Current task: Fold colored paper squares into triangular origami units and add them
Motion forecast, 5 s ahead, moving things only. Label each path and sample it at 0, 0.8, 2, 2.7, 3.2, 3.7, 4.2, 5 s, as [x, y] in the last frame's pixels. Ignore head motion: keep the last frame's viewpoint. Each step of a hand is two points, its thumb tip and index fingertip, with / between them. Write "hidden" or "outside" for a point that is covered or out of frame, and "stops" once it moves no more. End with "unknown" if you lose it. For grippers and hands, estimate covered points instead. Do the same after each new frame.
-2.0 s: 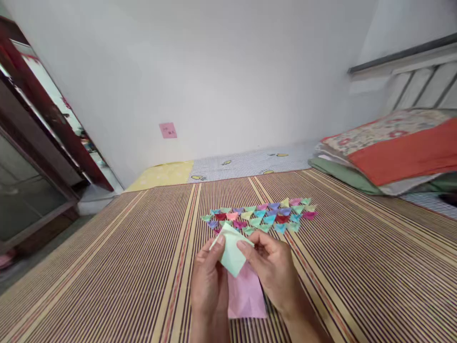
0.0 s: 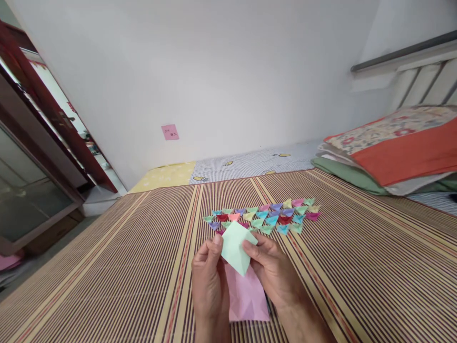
light green origami paper: [238, 247] [242, 246] [239, 255] [243, 257] [245, 258] [249, 266] [252, 269] [252, 269]
left hand: [220, 236]/[221, 255] [234, 249]/[239, 240] [224, 242]/[236, 244] [241, 247]/[241, 248] [244, 247]/[242, 260] [254, 253]/[248, 268] [256, 256]/[250, 274] [259, 257]/[251, 272]
right hand: [243, 241]/[236, 235] [243, 240]/[235, 235] [250, 243]/[249, 253] [252, 245]/[252, 255] [252, 244]/[254, 245] [253, 250]/[257, 251] [255, 252]/[259, 257] [252, 253]/[255, 258]

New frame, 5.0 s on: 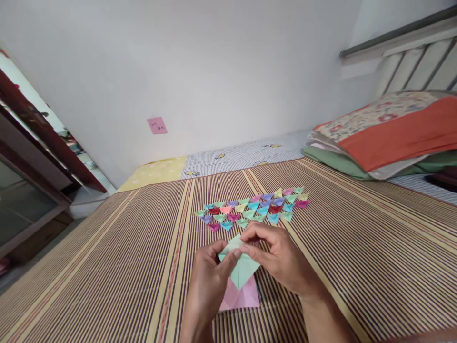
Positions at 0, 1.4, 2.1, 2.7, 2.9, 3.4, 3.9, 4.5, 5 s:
light green origami paper: [239, 261] [231, 238] [235, 247] [240, 254] [240, 254] [240, 254] [238, 252] [240, 256] [244, 258]
left hand: [246, 248]/[239, 263] [233, 240]/[230, 232] [241, 245]/[240, 240] [249, 248]/[249, 255] [249, 249]/[250, 254] [248, 246]/[241, 256] [242, 242]/[241, 253] [246, 244]/[246, 253] [250, 250]/[245, 264]
right hand: [239, 246]/[242, 250] [244, 243]/[235, 249] [239, 240]/[237, 248] [240, 237]/[245, 243] [240, 237]/[246, 242] [240, 234]/[240, 240] [241, 236]/[245, 235] [245, 239]/[249, 243] [246, 236]/[251, 242]

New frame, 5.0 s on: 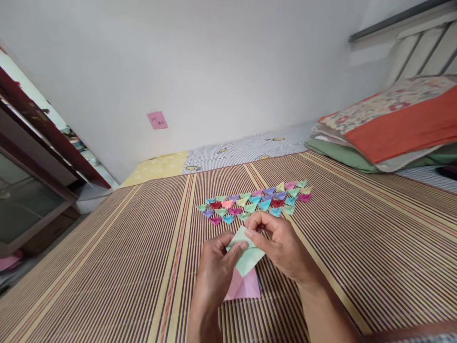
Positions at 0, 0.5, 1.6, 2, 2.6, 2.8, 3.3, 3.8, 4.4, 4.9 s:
light green origami paper: [244, 251] [242, 249] [242, 246] [242, 243] [237, 236] [236, 236] [240, 237] [244, 245] [243, 257] [237, 256]
left hand: [250, 243]/[246, 256] [250, 241]/[246, 246] [244, 235]/[244, 246] [244, 235]/[244, 243] [239, 233]/[238, 235] [237, 231]/[233, 236] [236, 228]/[226, 217] [237, 230]/[238, 226] [236, 232]/[238, 238] [231, 231]/[230, 240]
right hand: [246, 230]/[251, 235] [246, 233]/[250, 231] [245, 230]/[255, 241] [246, 227]/[256, 238] [245, 224]/[253, 236] [244, 224]/[253, 237] [245, 223]/[254, 236] [244, 232]/[255, 242] [241, 239]/[254, 247] [239, 239]/[241, 240]

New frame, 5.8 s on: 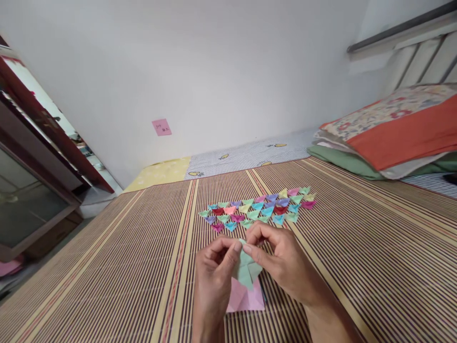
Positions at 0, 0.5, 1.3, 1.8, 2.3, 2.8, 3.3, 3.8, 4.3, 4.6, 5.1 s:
light green origami paper: [246, 265] [245, 267] [245, 261] [243, 261] [238, 252] [237, 245] [243, 244] [246, 242] [248, 241] [245, 242] [243, 241]
left hand: [242, 242]/[244, 253] [243, 244]/[243, 253] [236, 238]/[234, 247] [233, 237]/[230, 245] [224, 234]/[225, 241] [230, 235]/[222, 219] [247, 243]/[239, 232] [254, 246]/[246, 240] [248, 244]/[247, 244] [246, 244]/[244, 245] [243, 240]/[244, 241]
right hand: [244, 245]/[252, 253] [245, 245]/[250, 253] [240, 248]/[250, 258] [242, 241]/[253, 259] [244, 241]/[241, 237] [247, 231]/[240, 222] [253, 226]/[246, 226] [257, 224]/[250, 224] [260, 222]/[253, 219] [263, 216]/[254, 225] [258, 219]/[252, 225]

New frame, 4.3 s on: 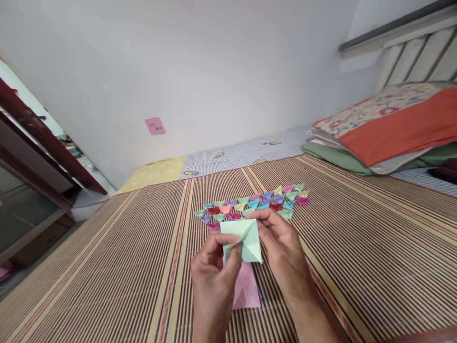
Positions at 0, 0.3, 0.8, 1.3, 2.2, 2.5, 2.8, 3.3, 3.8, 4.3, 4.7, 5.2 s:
light green origami paper: [241, 240] [239, 241] [236, 240] [229, 243] [221, 250] [223, 252] [225, 252] [226, 253] [229, 256] [232, 253] stops
left hand: [242, 243]/[241, 243] [240, 243]/[238, 244] [237, 239]/[237, 240] [224, 235]/[222, 233] [219, 236]/[212, 235] [222, 235]/[218, 230] [223, 235]/[221, 237] [227, 237]/[227, 242] [230, 238]/[230, 248] [228, 239]/[226, 241] stops
right hand: [253, 221]/[247, 218] [256, 214]/[247, 223] [252, 218]/[245, 224] [245, 226]/[246, 238] [233, 237]/[234, 247] [233, 234]/[237, 247] [235, 234]/[238, 247] [237, 234]/[239, 246] [231, 233]/[231, 233] [225, 240]/[230, 244] [231, 234]/[234, 241] [237, 239]/[240, 244]

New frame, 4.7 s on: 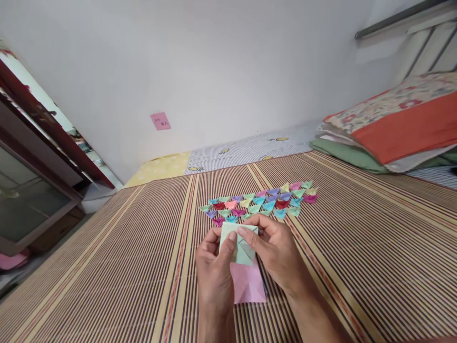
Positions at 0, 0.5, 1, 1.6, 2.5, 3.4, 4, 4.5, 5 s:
light green origami paper: [239, 243] [240, 244] [243, 245] [245, 249] [247, 243] [244, 248] [244, 248] [247, 250] [245, 254]
left hand: [236, 231]/[232, 235] [236, 232]/[235, 233] [238, 234]/[239, 236] [239, 234]/[244, 232] [233, 233]/[227, 236] [230, 232]/[227, 242] [231, 232]/[227, 243] [235, 233]/[226, 237] [233, 231]/[230, 234]
right hand: [238, 229]/[241, 236] [244, 233]/[248, 239] [245, 229]/[259, 247] [251, 224]/[265, 247] [250, 223]/[261, 241] [243, 232]/[255, 244] [241, 232]/[241, 228] [237, 232]/[243, 239] [240, 230]/[239, 228]

